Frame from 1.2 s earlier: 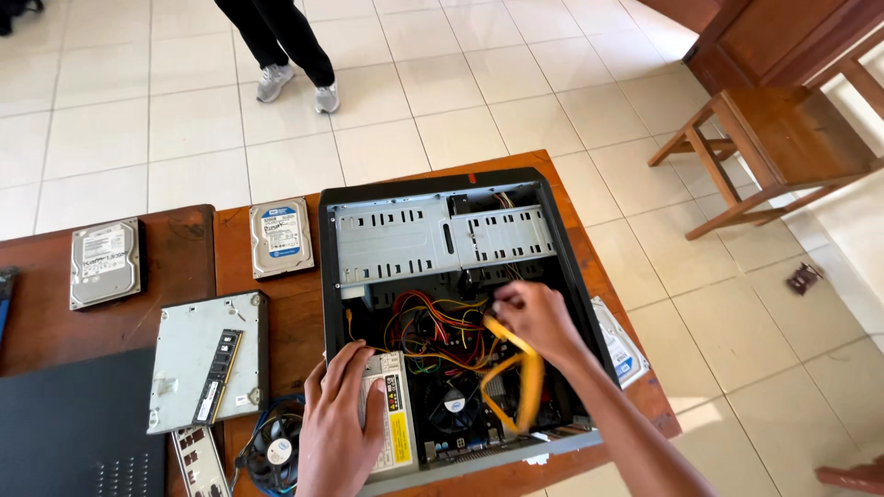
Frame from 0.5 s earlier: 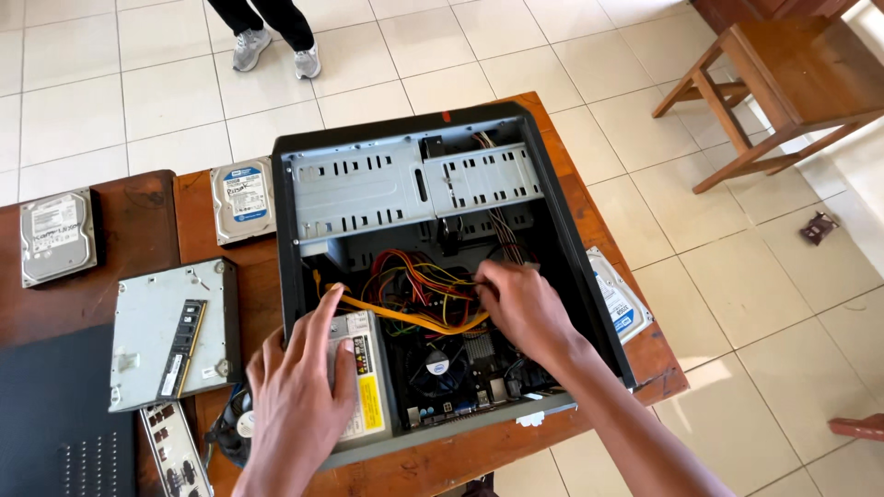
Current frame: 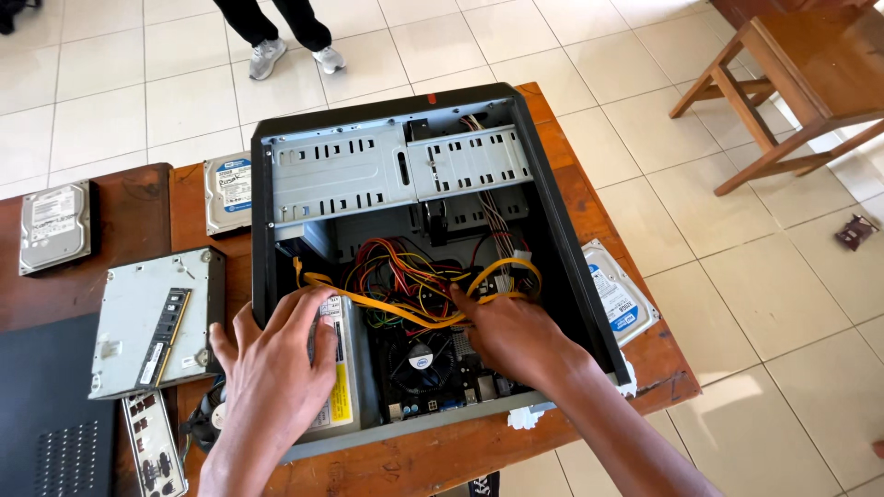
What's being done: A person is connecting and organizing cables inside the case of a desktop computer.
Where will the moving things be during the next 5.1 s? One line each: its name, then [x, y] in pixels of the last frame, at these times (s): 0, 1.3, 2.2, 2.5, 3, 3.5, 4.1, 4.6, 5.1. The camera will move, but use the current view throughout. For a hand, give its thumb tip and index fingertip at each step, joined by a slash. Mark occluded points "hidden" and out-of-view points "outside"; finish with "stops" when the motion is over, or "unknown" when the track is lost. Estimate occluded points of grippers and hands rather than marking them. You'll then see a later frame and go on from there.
yellow SATA cable: [439, 324] [434, 323] [417, 329] [404, 319] [479, 295] [577, 368] [566, 297] [505, 306] [484, 276]
left hand: [326, 327]/[332, 292] [333, 329]/[326, 293] [330, 340]/[319, 301] [242, 340]/[251, 295] [244, 339]/[255, 309] [269, 337]/[259, 293] [388, 285]/[400, 269] [453, 236]/[462, 222] [441, 231]/[470, 186]
right hand: [482, 331]/[455, 288] [462, 363]/[458, 292] [441, 357]/[442, 289] [427, 296]/[430, 276] [348, 267]/[342, 270] [700, 331]/[679, 325] [637, 255]/[616, 272] [618, 223]/[582, 225] [419, 351]/[464, 247]

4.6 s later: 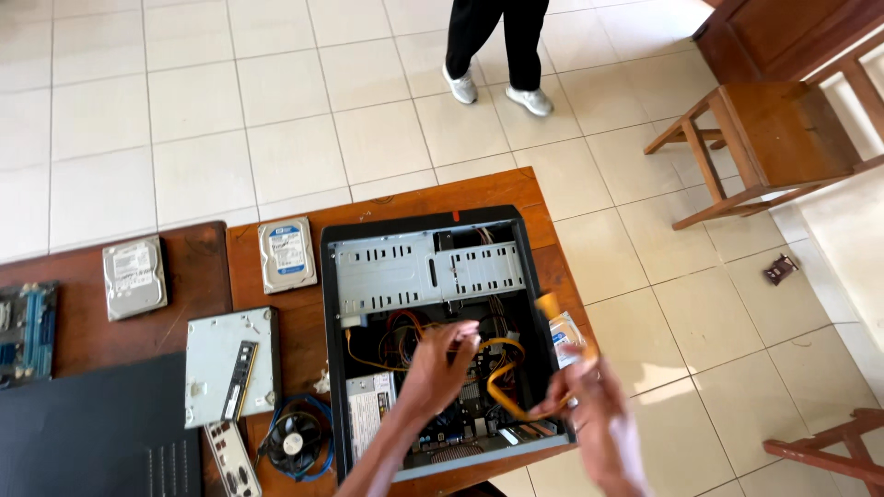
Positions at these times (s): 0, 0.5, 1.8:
yellow SATA cable: [508, 403] [507, 419] [457, 448]
left hand: [474, 340]/[478, 322] [487, 397]/[504, 378] [418, 450]/[421, 431]
right hand: [579, 364]/[558, 350] [473, 459]/[489, 378] [520, 422]/[528, 416]

